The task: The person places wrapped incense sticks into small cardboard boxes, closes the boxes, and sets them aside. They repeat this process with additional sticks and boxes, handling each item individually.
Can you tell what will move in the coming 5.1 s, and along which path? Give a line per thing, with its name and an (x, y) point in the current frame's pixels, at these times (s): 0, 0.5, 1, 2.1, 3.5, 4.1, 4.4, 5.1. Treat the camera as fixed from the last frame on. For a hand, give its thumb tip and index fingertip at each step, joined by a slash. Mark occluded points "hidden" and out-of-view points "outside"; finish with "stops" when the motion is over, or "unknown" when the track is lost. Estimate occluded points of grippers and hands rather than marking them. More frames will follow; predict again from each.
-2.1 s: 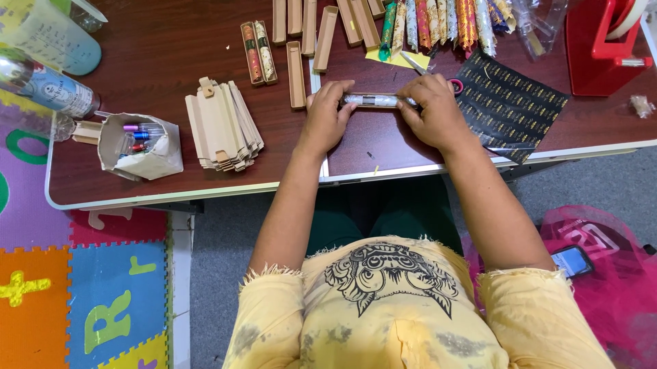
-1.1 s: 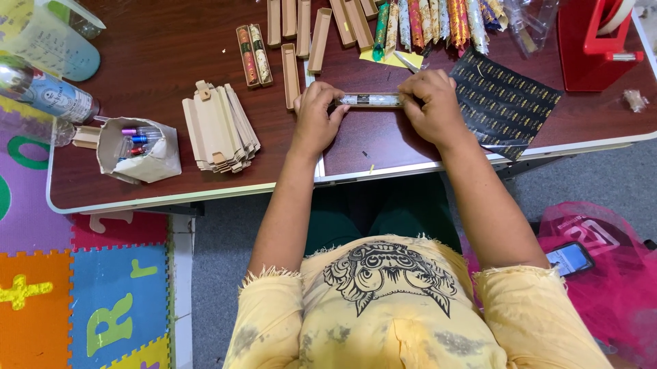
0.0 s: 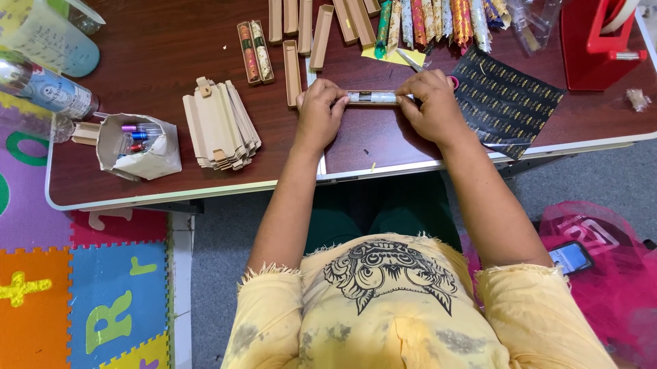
cardboard box with pale blue wrapped incense stick: (376, 98) (375, 98) (375, 98) (374, 100) (340, 93) (330, 93) (263, 55) (224, 40)
left hand: (349, 99)/(349, 96) (348, 100)/(347, 95) (349, 101)/(351, 86) (351, 104)/(355, 99) (349, 86)/(339, 86) (325, 86)/(319, 90) (262, 50)/(261, 58) (227, 35)/(204, 29)
right hand: (397, 99)/(396, 93) (394, 108)/(395, 85) (392, 107)/(388, 93) (390, 106)/(389, 104) (362, 113)/(358, 110) (380, 139)/(390, 103) (393, 145)/(402, 111) (399, 140)/(404, 126)

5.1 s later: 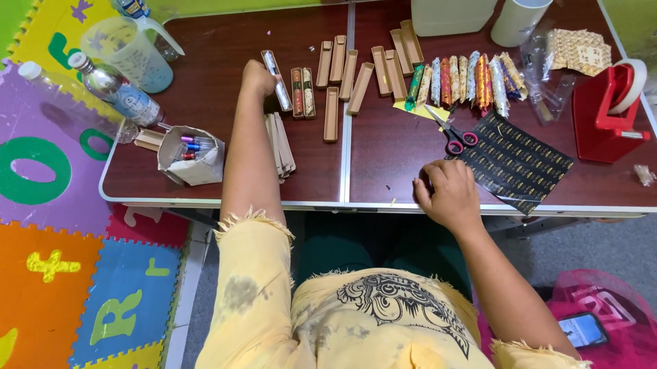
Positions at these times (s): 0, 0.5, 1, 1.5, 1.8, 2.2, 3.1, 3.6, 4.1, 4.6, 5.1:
cardboard box with pale blue wrapped incense stick: (277, 81) (283, 91) stops
left hand: (281, 77)/(262, 70) (284, 91)/(274, 87) (283, 94)/(272, 90) (285, 92)/(277, 87) (285, 91)/(281, 83) (286, 90)/(283, 82) (348, 85)/(339, 72) (409, 163)/(395, 134) (409, 158)/(395, 134) (411, 153)/(397, 130) (411, 147)/(397, 126)

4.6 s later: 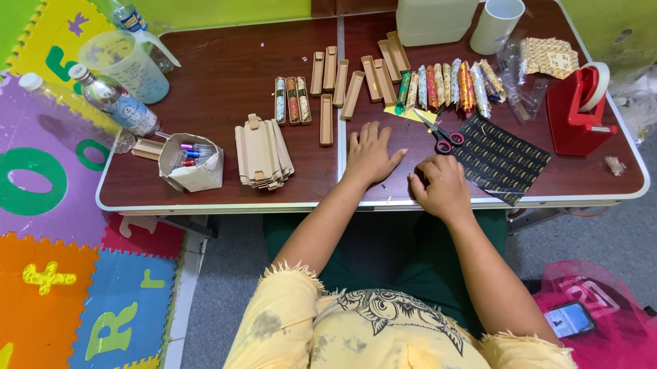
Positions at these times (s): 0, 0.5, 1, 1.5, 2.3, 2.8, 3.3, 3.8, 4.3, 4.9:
open narrow cardboard box: (389, 60) (389, 60) (389, 60) (389, 60) (389, 60) (389, 60) (385, 51) (366, 79) (379, 83) (396, 98)
left hand: (404, 152)/(390, 132) (404, 147)/(390, 128) (400, 143)/(389, 127) (402, 142)/(389, 131) (398, 121)/(392, 121) (396, 117)/(392, 118) (373, 89)/(372, 84) (362, 82)/(365, 77) (372, 83)/(374, 74) (389, 99)/(389, 75)
right hand: (411, 175)/(418, 169) (411, 178)/(416, 168) (410, 175)/(414, 165) (409, 174)/(412, 162) (415, 61)/(407, 63) (403, 65)/(398, 69) (400, 77)/(395, 80) (384, 103)/(379, 105) (398, 91)/(400, 62) (406, 85)/(408, 62)

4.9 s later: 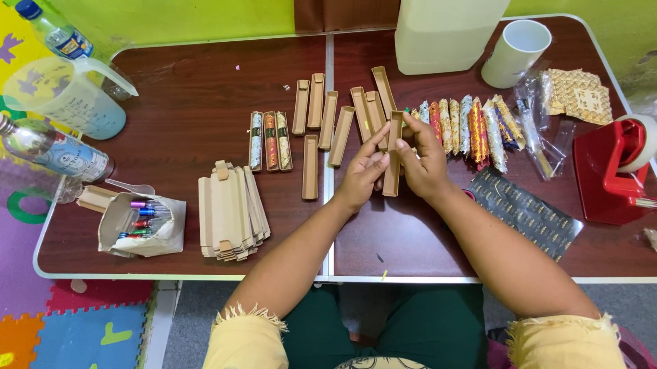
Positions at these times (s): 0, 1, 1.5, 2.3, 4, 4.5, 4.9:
open narrow cardboard box: (393, 154) (395, 155) (396, 164) (385, 198) (393, 223) stops
left hand: (385, 157)/(385, 126) (380, 163)/(377, 129) (390, 169)/(383, 128) (368, 153)/(380, 142) (373, 159)/(383, 151) (389, 176)/(398, 166) (425, 218)/(432, 194)
right hand: (406, 141)/(409, 113) (407, 144)/(413, 111) (403, 146)/(401, 113) (379, 168)/(382, 157) unknown

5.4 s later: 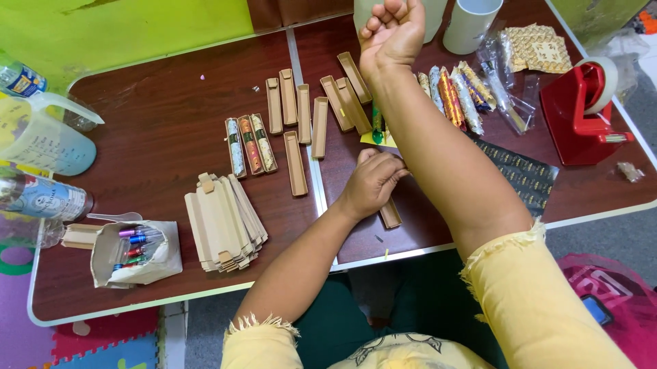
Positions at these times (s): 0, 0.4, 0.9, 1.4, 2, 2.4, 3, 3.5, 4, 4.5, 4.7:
red and gold wrapped incense stick: (448, 97) (450, 102) (453, 107) (451, 105) (423, 114) (413, 123) (410, 125) (413, 127) (403, 134) (394, 137) (394, 138)
left hand: (405, 172)/(403, 174) (377, 146)/(375, 147) (366, 146)/(359, 151) (363, 146)/(360, 137) (372, 169)/(369, 165) (376, 176)/(372, 165) (373, 178)/(368, 165) (358, 163)/(358, 157) (387, 149)/(375, 148) (395, 158)/(385, 154) (395, 159)/(387, 156)
right hand: (405, 1)/(391, 5) (418, 24)/(418, 29) (443, 90)/(455, 81) (443, 93)/(450, 80) (425, 93)/(431, 90) (413, 107)/(420, 100) (410, 112)/(417, 104) (412, 112)/(419, 103) (403, 119)/(410, 104) (402, 126)/(399, 113) (398, 134)/(398, 113)

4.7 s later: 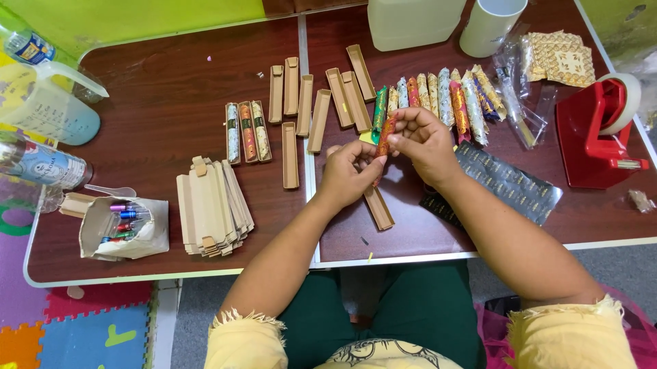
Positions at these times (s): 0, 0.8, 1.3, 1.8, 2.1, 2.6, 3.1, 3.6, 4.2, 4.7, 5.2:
red and gold wrapped incense stick: (384, 141) (381, 168) (378, 183) (382, 182) (386, 186) (385, 192) stops
left hand: (386, 163)/(379, 159) (350, 175)/(365, 159) (356, 174)/(356, 171) (358, 170)/(358, 173) (357, 169)/(360, 174) (355, 169)/(356, 176) (355, 168)/(358, 173) (359, 173)/(360, 172) stops
right hand: (392, 137)/(396, 115) (380, 155)/(382, 132) (373, 171)/(372, 149) (376, 172)/(378, 154) (380, 178)/(379, 161) (377, 184)/(375, 167) (371, 188)/(367, 171) (372, 185)/(367, 169) (371, 187)/(373, 179) (373, 198)/(384, 185) (378, 194)/(387, 190)

